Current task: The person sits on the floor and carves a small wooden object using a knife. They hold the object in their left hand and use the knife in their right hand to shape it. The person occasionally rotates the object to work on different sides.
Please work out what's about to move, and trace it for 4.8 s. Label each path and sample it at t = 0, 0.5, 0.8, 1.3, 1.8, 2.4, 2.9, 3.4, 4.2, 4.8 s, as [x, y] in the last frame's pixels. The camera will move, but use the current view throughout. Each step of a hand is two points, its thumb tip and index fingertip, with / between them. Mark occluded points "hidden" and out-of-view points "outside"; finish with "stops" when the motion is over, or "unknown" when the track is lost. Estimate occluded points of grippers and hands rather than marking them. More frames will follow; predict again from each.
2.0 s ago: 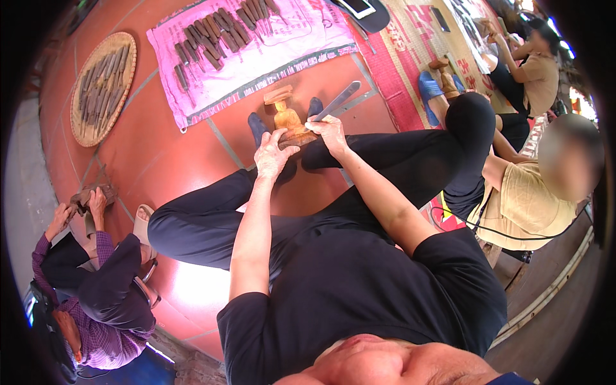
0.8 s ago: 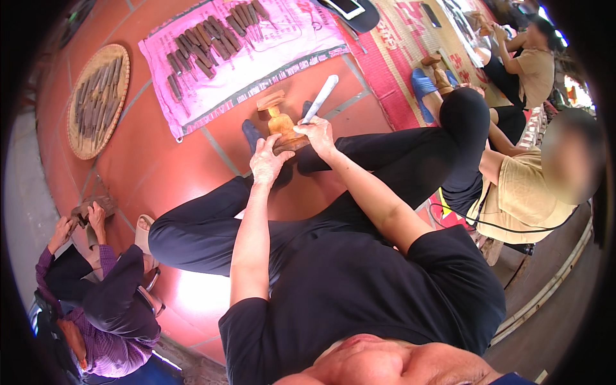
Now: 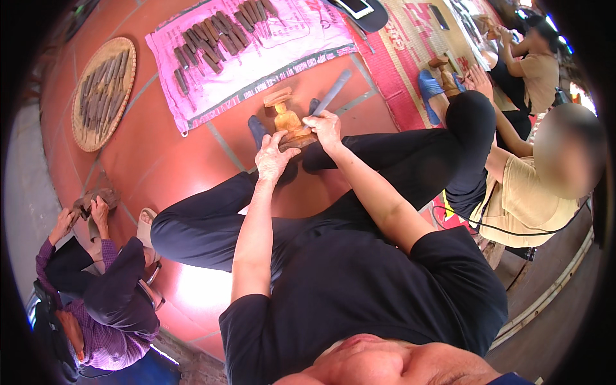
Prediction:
long flat metal carving knife: [328, 96] [332, 99] [327, 97] [325, 95] [307, 95] [324, 95] [314, 93] [314, 95] [323, 95] [358, 91]
right hand: [306, 119]/[308, 118] [306, 117]/[309, 116] [304, 119]/[306, 119] [301, 119]/[304, 119] [297, 125]/[301, 123] [305, 119]/[307, 119] [302, 121]/[303, 118] [303, 121]/[303, 118] [310, 117]/[312, 117] [336, 100]/[339, 102]

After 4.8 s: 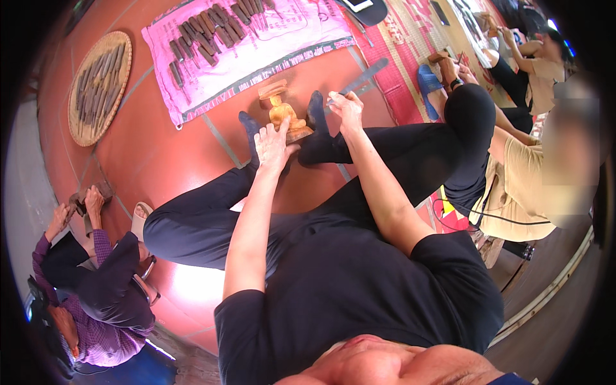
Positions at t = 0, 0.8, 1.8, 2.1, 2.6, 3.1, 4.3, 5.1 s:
small carved wooden statue: [282, 113] [211, 80] [281, 111] stops
long flat metal carving knife: [355, 84] [353, 76] [365, 75] [378, 73] [363, 71] [398, 63] [154, 189] [348, 86]
left hand: [294, 147]/[287, 117] [229, 111]/[210, 85] [331, 140]/[334, 121] [352, 126]/[347, 112] [363, 144]/[359, 138] [341, 165]/[337, 146] [298, 139]/[292, 119] [284, 142]/[282, 117]
right hand: [332, 92]/[336, 95] [330, 90]/[333, 92] [346, 81]/[350, 83] [357, 76]/[362, 78] [364, 79]/[370, 78] [372, 70]/[364, 74] [172, 188]/[182, 183] [319, 94]/[316, 94]

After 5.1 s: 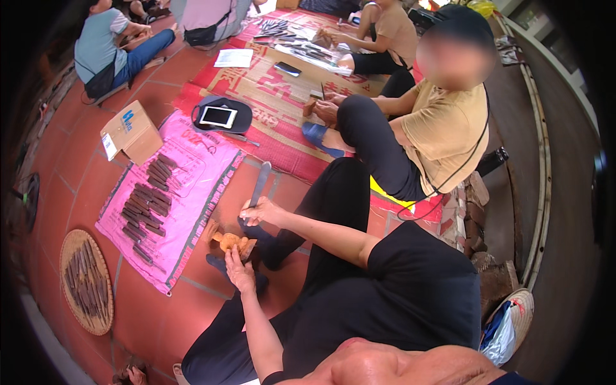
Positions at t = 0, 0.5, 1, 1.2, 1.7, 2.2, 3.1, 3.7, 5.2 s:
long flat metal carving knife: [257, 193] [259, 199] [261, 199] [257, 201] [258, 200] [260, 203] [255, 197] [244, 219] [253, 211]
left hand: [249, 262]/[234, 246] [249, 263]/[233, 247] [248, 261]/[232, 251] [248, 261]/[232, 251] [248, 261]/[232, 251] [249, 263]/[233, 253] [256, 252]/[240, 245] [255, 250]/[239, 243] [249, 262]/[235, 252]
right hand: [243, 214]/[242, 215] [250, 222]/[250, 221] [249, 222]/[249, 221] [247, 223]/[248, 222] [247, 223]/[248, 221] [247, 224]/[247, 224] [245, 213]/[244, 209] [245, 216]/[244, 213] [246, 233]/[247, 231]

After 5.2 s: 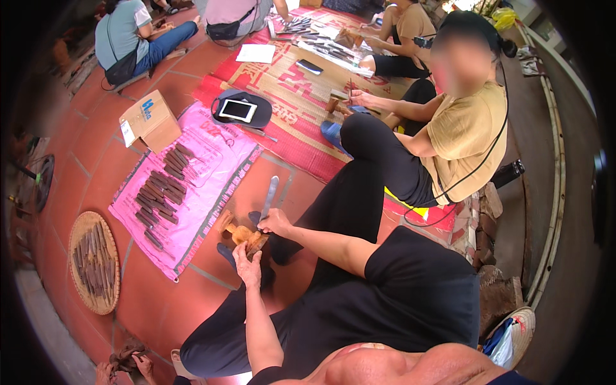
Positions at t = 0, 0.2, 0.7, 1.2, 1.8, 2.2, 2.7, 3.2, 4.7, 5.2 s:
long flat metal carving knife: [268, 204] [261, 219] [267, 214] [274, 207] [267, 207] [272, 207] [275, 200] [270, 202] stops

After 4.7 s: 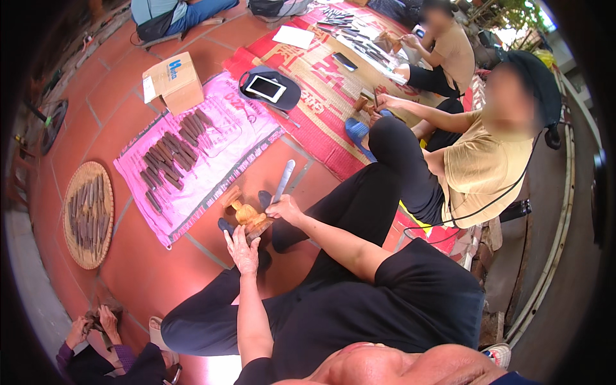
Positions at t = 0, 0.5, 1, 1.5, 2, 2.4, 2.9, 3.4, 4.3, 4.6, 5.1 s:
long flat metal carving knife: [281, 188] [278, 189] [272, 191] [283, 183] [269, 191] [269, 189] [277, 181] [271, 181] [262, 187] [275, 181] [265, 186]
right hand: [265, 210]/[268, 211] [263, 211]/[264, 211] [261, 209]/[264, 210] [262, 205]/[264, 206] [259, 211]/[262, 211] [258, 208]/[262, 210] [259, 205]/[262, 205] [255, 205]/[257, 203] [257, 212]/[260, 210] stops

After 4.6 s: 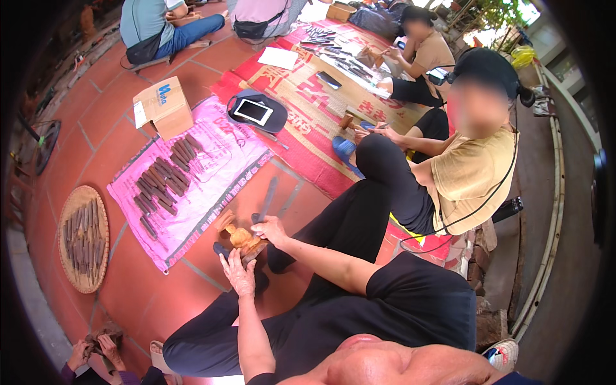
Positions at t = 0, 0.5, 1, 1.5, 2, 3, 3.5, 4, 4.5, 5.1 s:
long flat metal carving knife: [266, 204] [256, 210] [264, 206] [272, 203] [267, 207] [257, 205] [257, 202] [260, 208] [252, 211] [274, 196]
right hand: [251, 229]/[253, 228] [250, 233]/[253, 232] [255, 230]/[256, 230] [257, 225]/[258, 226] [252, 228]/[254, 228] [248, 230]/[251, 229] [249, 227]/[253, 229] [251, 230]/[252, 228] [249, 234]/[253, 233] [259, 219]/[262, 219]

